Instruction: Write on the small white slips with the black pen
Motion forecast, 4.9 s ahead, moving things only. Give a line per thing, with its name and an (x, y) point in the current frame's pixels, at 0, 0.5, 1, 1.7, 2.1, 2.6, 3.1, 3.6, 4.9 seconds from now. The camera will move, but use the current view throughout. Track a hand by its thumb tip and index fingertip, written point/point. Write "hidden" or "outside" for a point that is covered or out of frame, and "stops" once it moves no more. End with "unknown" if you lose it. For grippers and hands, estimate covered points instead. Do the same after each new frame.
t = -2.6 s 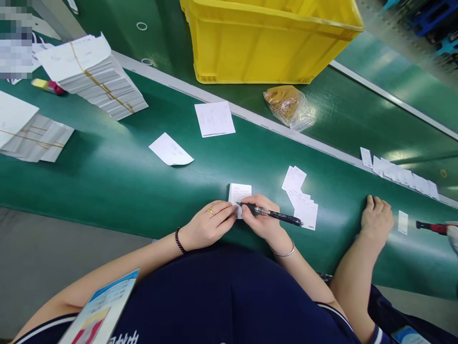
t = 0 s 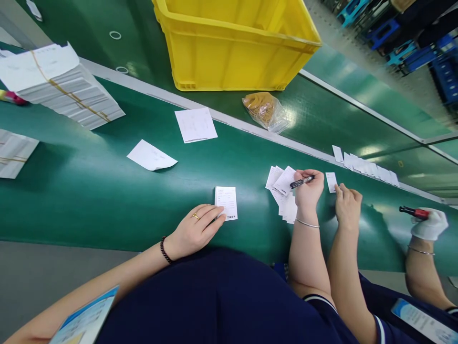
black pen: (302, 182) (293, 208) (258, 210) (252, 212) (252, 212) (252, 212) (247, 208) (281, 197) (254, 209)
small white slip: (227, 203) (227, 203) (227, 203) (227, 203) (227, 203) (227, 203) (227, 203) (257, 197) (280, 182)
right hand: (297, 173)/(306, 173) (274, 189)/(263, 183) (230, 205)/(230, 205) (226, 206)/(224, 209) (226, 206)/(224, 209) (227, 206)/(225, 209) (241, 191)/(234, 185) (267, 181)/(279, 179) (228, 206)/(225, 206)

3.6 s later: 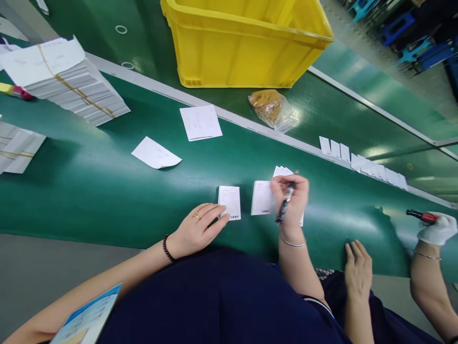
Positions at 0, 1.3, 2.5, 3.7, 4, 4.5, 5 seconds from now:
black pen: (287, 199) (259, 210) (256, 211) (315, 196) (320, 194) (319, 210) (260, 208)
small white slip: (262, 198) (287, 183) (287, 183) hidden hidden hidden hidden
small white slip: (230, 203) (230, 203) (230, 203) (301, 192) (307, 196) (303, 198) (303, 198)
right hand: (274, 182)/(286, 180) (233, 206)/(230, 206) (231, 206)/(226, 207) (316, 179)/(321, 181) (322, 187)/(325, 187) (291, 193)/(279, 188) (236, 203)/(232, 205)

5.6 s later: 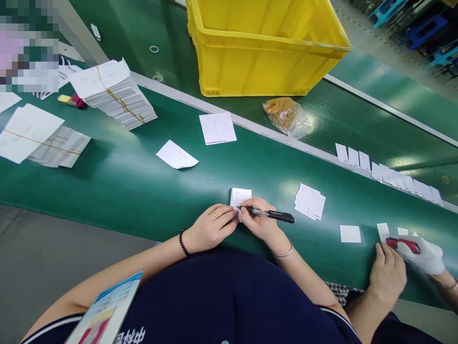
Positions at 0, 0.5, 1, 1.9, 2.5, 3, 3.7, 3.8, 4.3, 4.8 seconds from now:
black pen: (268, 213) (267, 214) (276, 210) (299, 195) (278, 209) (268, 213) (267, 214) (267, 214) (262, 211) (270, 210)
small white slip: (241, 201) (241, 201) (241, 201) (280, 194) stops
right hand: (244, 207)/(241, 210) (243, 207)/(241, 211) (251, 200)/(246, 196) (290, 182)/(293, 176) (250, 205)/(247, 201) (244, 206)/(241, 209) (244, 206)/(240, 210) (244, 206)/(241, 211) (254, 195)/(249, 187) (260, 194)/(268, 190)

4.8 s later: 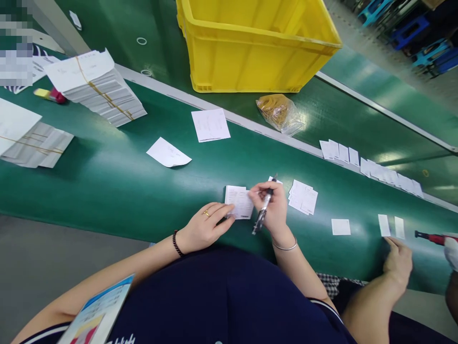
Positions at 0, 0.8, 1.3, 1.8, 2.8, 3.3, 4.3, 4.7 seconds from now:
black pen: (264, 206) (280, 205) (264, 210) (261, 210) (252, 208) (293, 197) (264, 207) (262, 210)
small white slip: (243, 204) (275, 191) (275, 191) (275, 191) (275, 191) hidden hidden hidden
small white slip: (230, 196) (230, 196) (230, 196) (230, 196) (230, 196) (271, 193) (279, 194) (279, 194)
right hand: (254, 191)/(262, 187) (260, 198)/(250, 197) (239, 205)/(236, 207) (237, 205)/(235, 208) (246, 192)/(240, 187) (281, 184)/(291, 181) (241, 203)/(238, 203) (239, 205)/(235, 207)

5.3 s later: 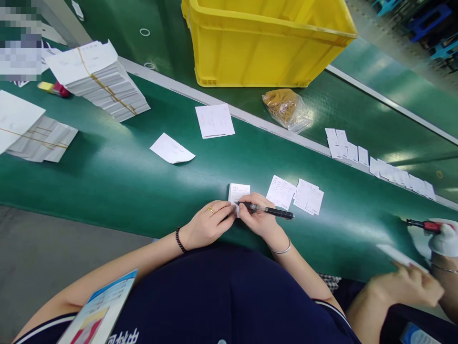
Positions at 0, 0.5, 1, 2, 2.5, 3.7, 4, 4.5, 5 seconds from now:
black pen: (266, 209) (257, 205) (259, 205) (272, 207) (266, 208) (258, 206) (257, 205) (324, 209) (289, 206)
small white slip: (240, 197) (240, 197) (245, 203) (289, 196) (289, 196) (289, 196) (289, 196) (289, 196) hidden
small white slip: hidden hidden hidden (240, 199) (240, 199) (240, 199) (240, 201) (300, 203) (296, 201)
right hand: (241, 204)/(238, 205) (250, 191)/(244, 183) (250, 191)/(255, 187) (246, 202)/(246, 198) (242, 203)/(239, 204) (251, 191)/(245, 184) (246, 194)/(246, 190) (315, 192)/(325, 191) (267, 196)/(259, 194)

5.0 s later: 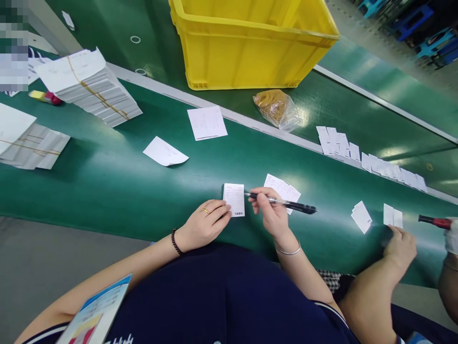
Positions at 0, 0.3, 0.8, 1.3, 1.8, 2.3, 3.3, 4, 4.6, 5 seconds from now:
black pen: (281, 203) (261, 204) (259, 206) (259, 207) (259, 213) (255, 205) (268, 204) (259, 207) (259, 208) (262, 205)
small white slip: (234, 200) (234, 200) (234, 200) (234, 200) (234, 200) (235, 200) (292, 201) stops
right hand: (260, 194)/(252, 192) (238, 200)/(236, 201) (236, 203)/(233, 205) (236, 203)/(233, 205) (244, 192)/(238, 184) (240, 192)/(244, 188) (244, 197)/(239, 191) (234, 202)/(231, 204) (235, 202)/(231, 204) (238, 200)/(234, 199)

